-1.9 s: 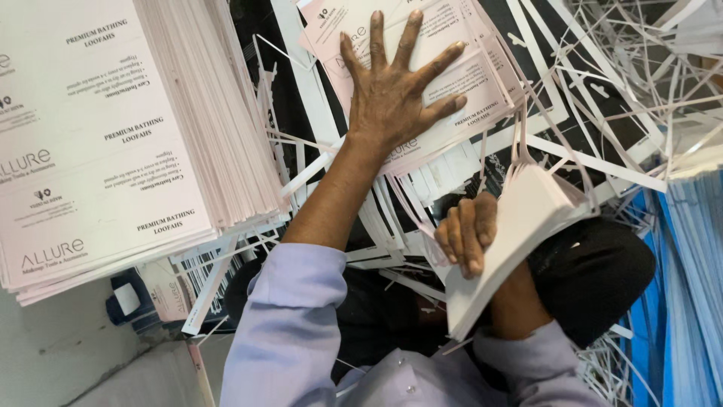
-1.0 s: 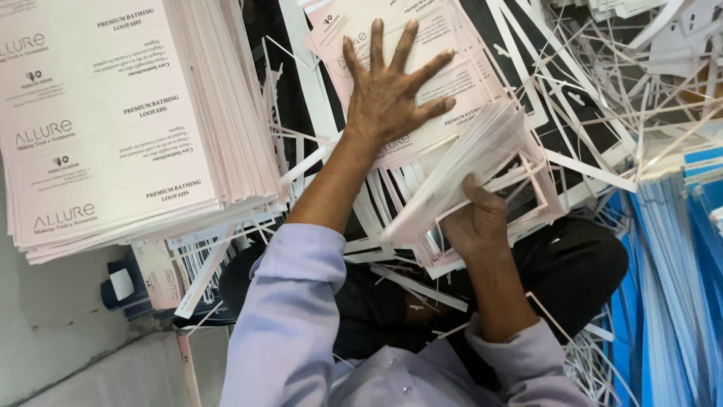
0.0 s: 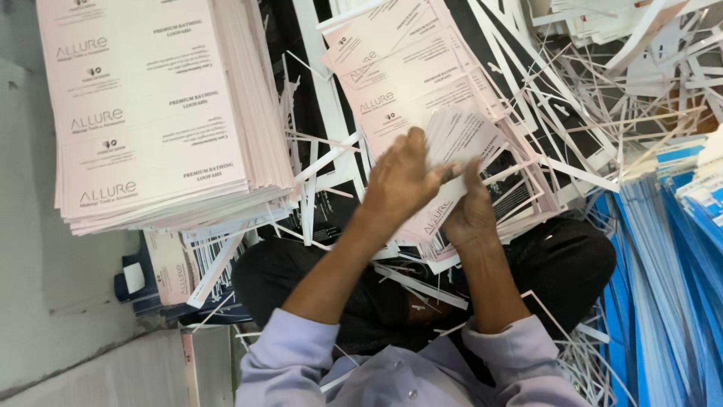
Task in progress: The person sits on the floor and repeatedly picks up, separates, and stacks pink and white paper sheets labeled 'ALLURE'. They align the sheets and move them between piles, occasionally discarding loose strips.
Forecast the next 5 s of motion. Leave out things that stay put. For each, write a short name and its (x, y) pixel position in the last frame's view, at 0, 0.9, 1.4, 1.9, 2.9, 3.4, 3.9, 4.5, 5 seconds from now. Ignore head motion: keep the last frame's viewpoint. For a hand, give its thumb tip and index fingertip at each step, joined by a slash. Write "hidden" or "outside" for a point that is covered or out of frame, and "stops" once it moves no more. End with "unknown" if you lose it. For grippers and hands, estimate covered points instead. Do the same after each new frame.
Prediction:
bundle of pink ALLURE cards: (450, 170) (427, 171) (426, 145) (362, 193) (262, 266) (356, 211) (308, 266) (156, 252) (175, 271)
stack of die-cut pink ALLURE sheets: (407, 74) (407, 74) (407, 74) (407, 74) (407, 74) (407, 74) (407, 74) (407, 74) (419, 97)
left hand: (452, 162)/(417, 141) (428, 162)/(413, 149) (419, 158)/(405, 151) (346, 205)/(337, 179) (245, 277)/(230, 256) (330, 222)/(318, 196) (280, 278)/(268, 246) (135, 251)/(107, 235) (314, 249)/(299, 224)
right hand: (475, 159)/(448, 144) (479, 149)/(463, 139) (477, 149)/(464, 153) (484, 141)/(471, 148) (490, 152)/(484, 144) (438, 279)/(465, 251) (452, 187)/(459, 193) (480, 165)/(470, 161) (470, 168)/(483, 157)

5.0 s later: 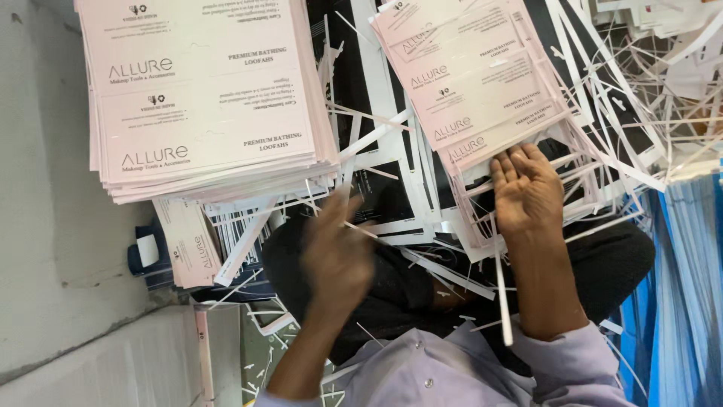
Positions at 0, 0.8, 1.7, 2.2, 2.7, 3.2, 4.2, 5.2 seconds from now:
stack of die-cut pink ALLURE sheets: (469, 77) (464, 54) (475, 76) (473, 76) (477, 85) (482, 80) (490, 88) (491, 90)
left hand: (359, 230)/(347, 203) outside (504, 40)/outside (500, 37)/outside (501, 42)/outside (503, 40)/outside (500, 33)/outside (511, 48)/outside
right hand: (519, 156)/(525, 146) (507, 150)/(514, 132) (498, 102)/(499, 98) (496, 104)/(493, 96) (510, 110)/(488, 103) (504, 128)/(494, 103) (535, 136)/(516, 115) (537, 142)/(530, 132)

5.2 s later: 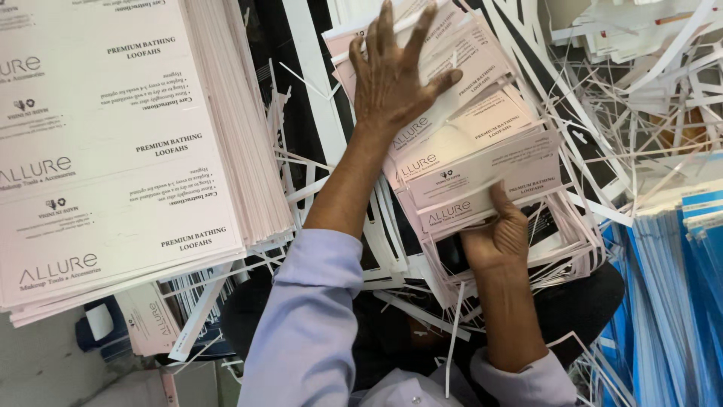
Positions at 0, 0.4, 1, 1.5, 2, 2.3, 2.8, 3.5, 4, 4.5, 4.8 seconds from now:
stack of die-cut pink ALLURE sheets: (450, 122) (448, 126) (439, 140) (426, 149) (429, 159) (429, 159) (453, 160) (438, 170) (427, 166) (427, 157) (427, 151)
bundle of pink ALLURE cards: hidden hidden hidden hidden hidden outside (490, 29) outside (480, 41) (475, 37) (489, 17)
left hand: (464, 82)/(430, 5) (443, 99)/(426, 16) (448, 103)/(420, 33) (436, 98)/(446, 27) (423, 52)/(433, 57) (401, 18)/(407, 15) (460, 34)/(454, 31) (405, 86)/(374, 86) (387, 81)/(385, 69) (440, 142)/(436, 114) (441, 142)/(435, 112)
right hand: (497, 181)/(492, 165) (498, 240)/(505, 216) (490, 129)/(538, 88) (446, 118)/(499, 88) (450, 119)/(483, 121) (463, 120)/(484, 121) (508, 54)/outside outside (471, 45)/(499, 36) (477, 36)/(503, 14) (495, 12)/outside

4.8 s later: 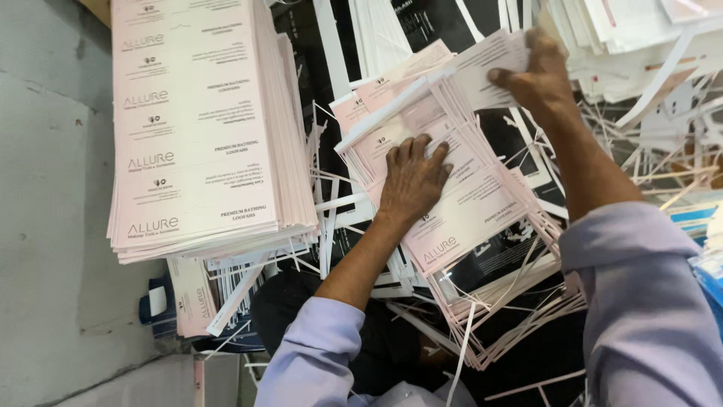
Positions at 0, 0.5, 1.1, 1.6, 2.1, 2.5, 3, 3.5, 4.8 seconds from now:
stack of die-cut pink ALLURE sheets: (441, 179) (444, 167) (444, 167) (446, 169) (443, 166) (443, 161) (446, 167) (448, 182) (447, 174)
bundle of pink ALLURE cards: (488, 70) (471, 86) (293, 289) (186, 280) (182, 300) stops
single pink ALLURE card: hidden hidden hidden hidden hidden hidden (425, 121) (420, 108) (398, 62)
left hand: (450, 169)/(445, 144) (419, 147)/(439, 119) (307, 350)/(266, 297) (219, 286)/(169, 269) (424, 196)/(381, 170) (421, 179)/(396, 152) (421, 100)/(423, 90) (369, 154)/(319, 128) (447, 148)/(446, 147)
right hand: (493, 66)/(516, 49) (483, 108)/(554, 22) (439, 213)/(429, 206) (497, 160)/(519, 128) (459, 145)/(483, 130) (460, 156)/(470, 124) (464, 155)/(466, 138) (460, 154)/(459, 132) (469, 164)/(471, 136)

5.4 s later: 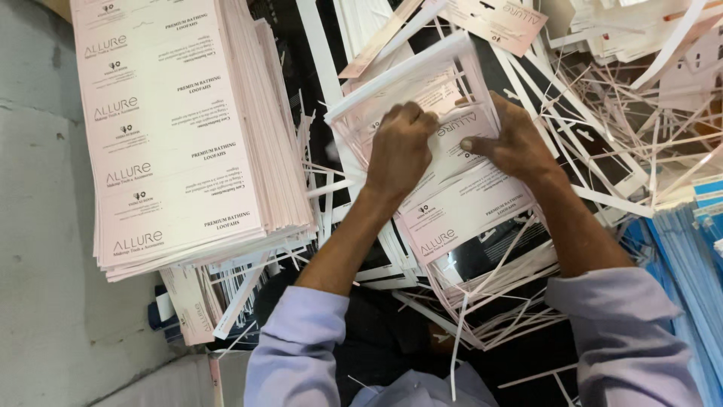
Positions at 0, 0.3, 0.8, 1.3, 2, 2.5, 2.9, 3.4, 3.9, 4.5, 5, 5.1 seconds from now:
stack of die-cut pink ALLURE sheets: (443, 158) (449, 175) (447, 176) (454, 169) (445, 167) (448, 169) (447, 164) (455, 160) (451, 158) (466, 154) (470, 148) (466, 156)
left hand: (427, 130)/(433, 128) (440, 132)/(447, 128) (404, 151)/(403, 126) (414, 135)/(429, 121) (436, 134)/(430, 113) (386, 185)/(352, 167) (401, 170)/(390, 162) (418, 183)/(390, 159) (427, 189)/(386, 165) (438, 184)/(412, 162) (433, 169)/(402, 146) (424, 162)/(404, 143)
right hand: (462, 144)/(464, 113) (458, 128)/(465, 112) (481, 128)/(479, 114) (466, 141)/(470, 123) (460, 140)/(467, 114) (469, 131)/(472, 100) (467, 135)/(475, 95) (471, 140)/(480, 99) (466, 128)/(483, 101) (492, 107)/(524, 78) (495, 116)/(520, 90) (501, 112)/(518, 89)

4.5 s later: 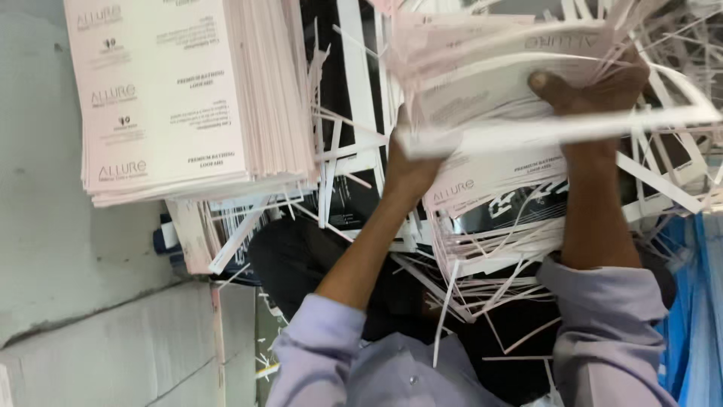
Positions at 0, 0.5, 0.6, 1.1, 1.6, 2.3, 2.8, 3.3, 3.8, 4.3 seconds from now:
stack of die-cut pink ALLURE sheets: (497, 113) (503, 106) (497, 115) (492, 102) (490, 104) (493, 114) (500, 90) (487, 100) (495, 112) (473, 129)
left hand: (458, 145)/(434, 116) (454, 126)/(425, 95) (446, 117)/(427, 93) (444, 113)/(420, 106) (444, 112)/(430, 110) (425, 116)/(412, 105) (444, 104)/(440, 114) (427, 114)/(420, 128) (432, 92)/(437, 100) (406, 108)/(407, 100)
right hand: (540, 56)/(590, 22) (541, 67)/(581, 37) (550, 64)/(578, 36) (505, 78)/(537, 52) (529, 68)/(584, 37) (526, 79)/(557, 52) (550, 49)/(594, 31) (546, 59)/(558, 52) (556, 57)/(566, 42) (529, 95)/(532, 76)

